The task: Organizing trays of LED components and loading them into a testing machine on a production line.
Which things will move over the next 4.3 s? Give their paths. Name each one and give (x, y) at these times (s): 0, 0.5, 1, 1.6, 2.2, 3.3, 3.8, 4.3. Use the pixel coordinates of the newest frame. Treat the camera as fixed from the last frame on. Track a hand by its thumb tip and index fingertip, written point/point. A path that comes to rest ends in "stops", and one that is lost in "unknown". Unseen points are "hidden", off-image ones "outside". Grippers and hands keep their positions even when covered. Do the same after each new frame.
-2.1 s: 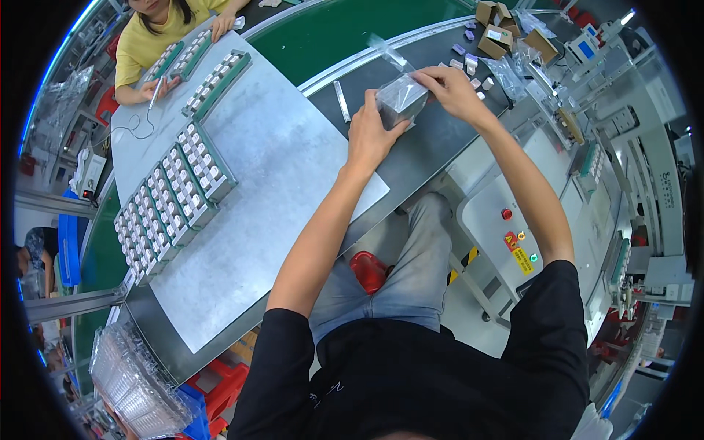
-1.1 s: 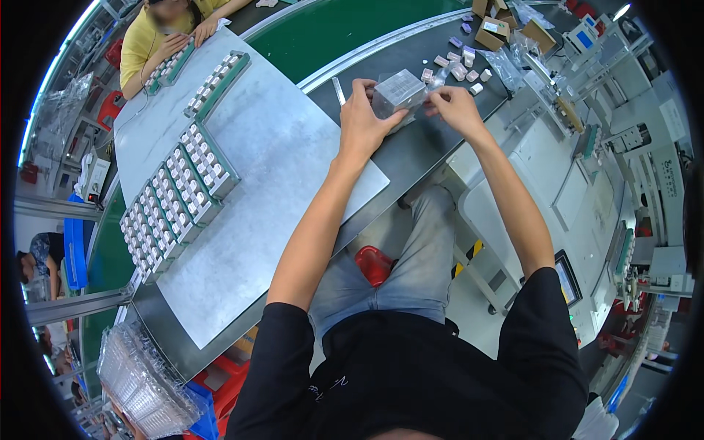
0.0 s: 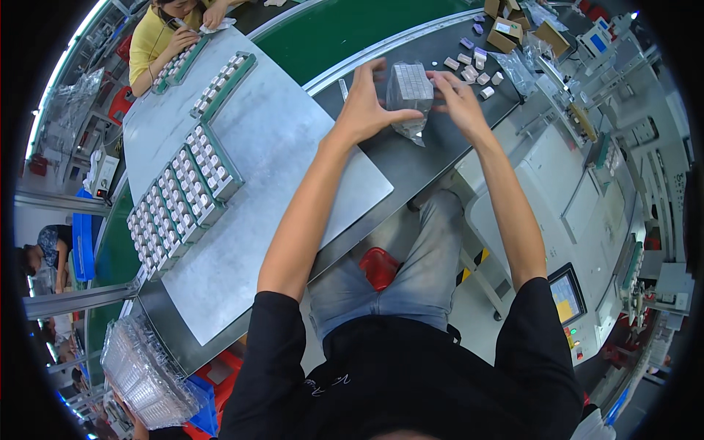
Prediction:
stack of sheets in clear plastic bag: (409, 93) (411, 95) (413, 92) (413, 91) (410, 91) (403, 89) (431, 95) (433, 99)
left hand: (419, 119)/(383, 66) (418, 125)/(396, 76) (418, 124)/(395, 80) (416, 128)/(390, 80) (431, 117)/(404, 61) (421, 113)/(403, 75) (436, 116)/(412, 64) (431, 122)/(422, 69)
right hand: (432, 79)/(425, 74) (431, 120)/(425, 100) (438, 87)/(421, 78) (428, 111)/(423, 100) (426, 116)/(421, 97) (392, 125)/(412, 78) (433, 123)/(440, 78) (439, 128)/(440, 83)

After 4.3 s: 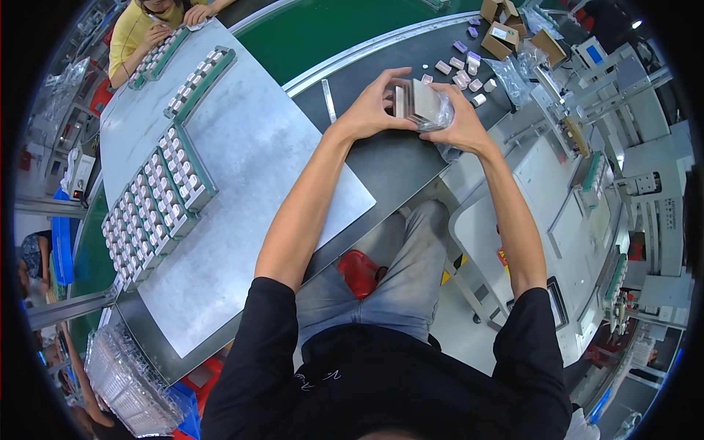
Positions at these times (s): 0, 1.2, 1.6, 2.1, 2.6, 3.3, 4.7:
stack of sheets in clear plastic bag: (422, 104) (414, 97) (420, 96) (415, 97) (414, 100) (406, 99) (399, 97)
thin stack of silver striped sheets: hidden hidden hidden (391, 79) (389, 88) (372, 86) (284, 194)
left hand: (418, 130)/(412, 72) (393, 114)/(394, 73) (399, 109)/(399, 68) (383, 101)/(383, 59) (393, 87)/(391, 84) (364, 74)/(364, 84) (248, 174)/(272, 170)
right hand: (427, 136)/(430, 87) (408, 131)/(423, 80) (412, 132)/(428, 81) (410, 132)/(425, 83) (411, 129)/(426, 84) (409, 128)/(422, 83) (385, 104)/(398, 65)

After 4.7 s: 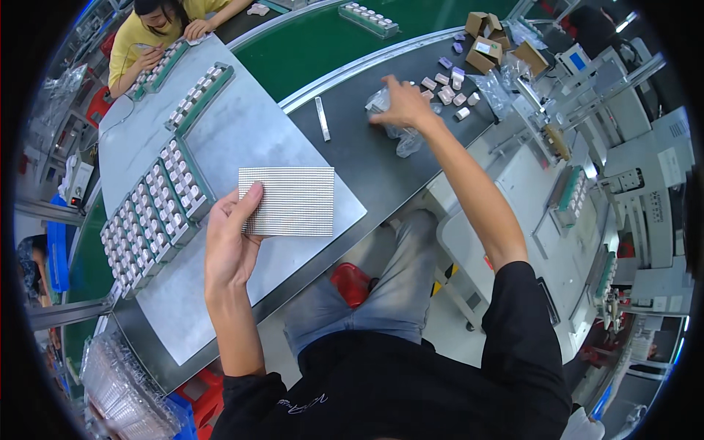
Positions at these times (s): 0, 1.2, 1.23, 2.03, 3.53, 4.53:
stack of sheets in clear plastic bag: (387, 113) (392, 74) (394, 73) (419, 71) stops
thin stack of silver striped sheets: (287, 201) (316, 213) (315, 214) (370, 149) (389, 115) (389, 115)
green tray of white components: (368, 19) (368, 19) (368, 19) (368, 19) (312, 5) (114, 170)
left hand: (251, 184)/(272, 182) (285, 197)/(300, 194) (284, 198)/(300, 195) (353, 129)/(363, 137) (300, 241)/(303, 233) (308, 245)/(308, 236)
right hand: (374, 120)/(386, 82) (382, 90)/(368, 66) (384, 89)/(371, 65) (361, 181)/(349, 119) (296, 15)/(310, 13) (120, 167)/(118, 132)

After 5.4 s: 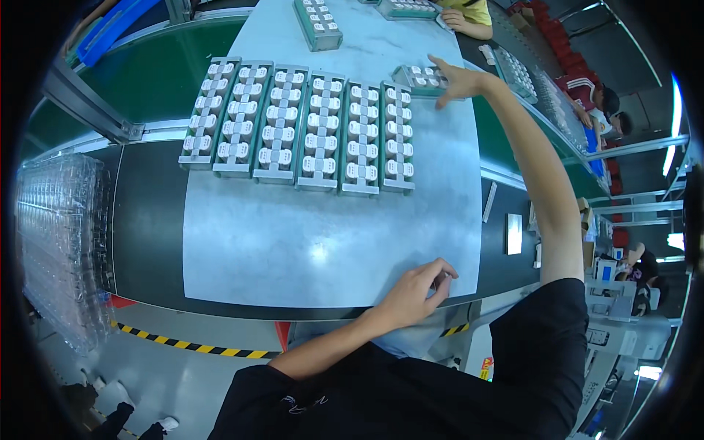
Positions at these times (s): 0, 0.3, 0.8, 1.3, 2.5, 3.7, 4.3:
green tray of white components: (429, 79) (449, 111) (458, 213) (451, 221) (443, 209) stops
green tray of white components: (540, 361) (540, 361) (540, 361) (540, 361) (490, 384) (419, 319) (168, 59)
left hand: (448, 282)/(452, 278) (437, 268)/(440, 260) (435, 267)/(426, 208) (429, 257)/(421, 211) (517, 373)/(502, 384) (424, 307)/(416, 285) (187, 58)/(176, 64)
right hand: (433, 95)/(424, 56) (436, 135)/(455, 126) (440, 217)/(477, 206) (531, 361)/(536, 388) (477, 389)/(487, 397) (390, 369)/(440, 339) (442, 274)/(477, 256)

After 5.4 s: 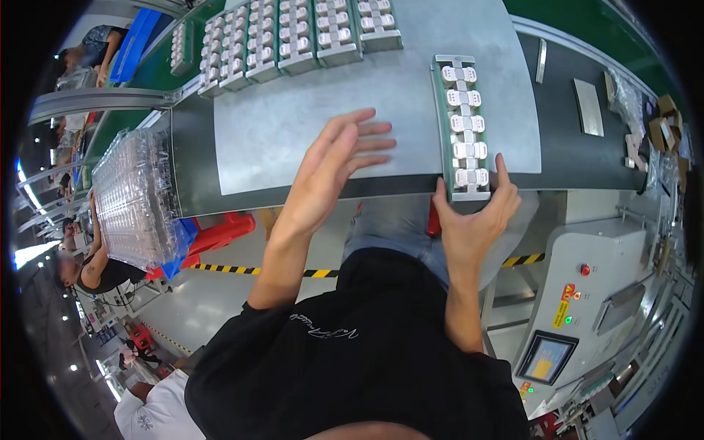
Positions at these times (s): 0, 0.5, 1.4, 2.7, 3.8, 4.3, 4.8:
green tray of white components: (462, 128) (469, 188) (611, 341) (610, 317) (609, 321) (608, 309) (610, 309)
left hand: (348, 125)/(379, 116) (434, 166)/(469, 185) (540, 122)/(538, 104) (625, 315)/(633, 307) (616, 324)/(635, 311) (627, 313)/(628, 300) (628, 323)/(626, 304)
right hand: (445, 185)/(499, 157) (442, 242)/(499, 210) (592, 328)/(594, 336) (596, 313)/(599, 327) (595, 310)/(600, 334) stops

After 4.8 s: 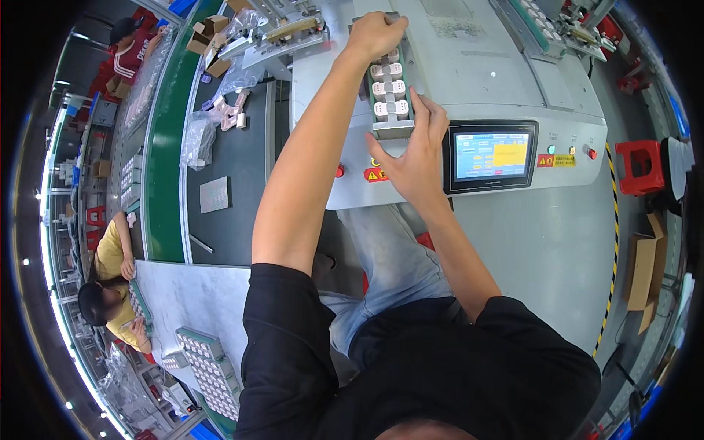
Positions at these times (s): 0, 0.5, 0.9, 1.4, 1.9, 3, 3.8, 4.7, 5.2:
green tray of white components: (387, 82) (392, 83) (377, 60) (375, 52) (379, 50) (358, 49) stops
green tray of white components: (141, 306) (141, 306) (141, 306) (141, 306) (141, 306) (141, 306) (163, 310) (190, 348) (196, 356)
left hand: (406, 24)/(391, 35) (394, 12)/(383, 27) (282, 81)/(298, 79) (314, 255)/(326, 253) (276, 285)/(290, 278) (252, 310)/(260, 305) (250, 345)/(253, 344) (246, 349)/(245, 344) (262, 338)/(241, 332)
right hand: (373, 139)/(414, 91) (370, 141)/(425, 97) (373, 111)/(428, 64) (399, 103)/(438, 53) (401, 90)/(431, 38) (413, 137)/(405, 149) (170, 280)/(143, 258) (225, 307)/(197, 282) (249, 322)/(217, 301)

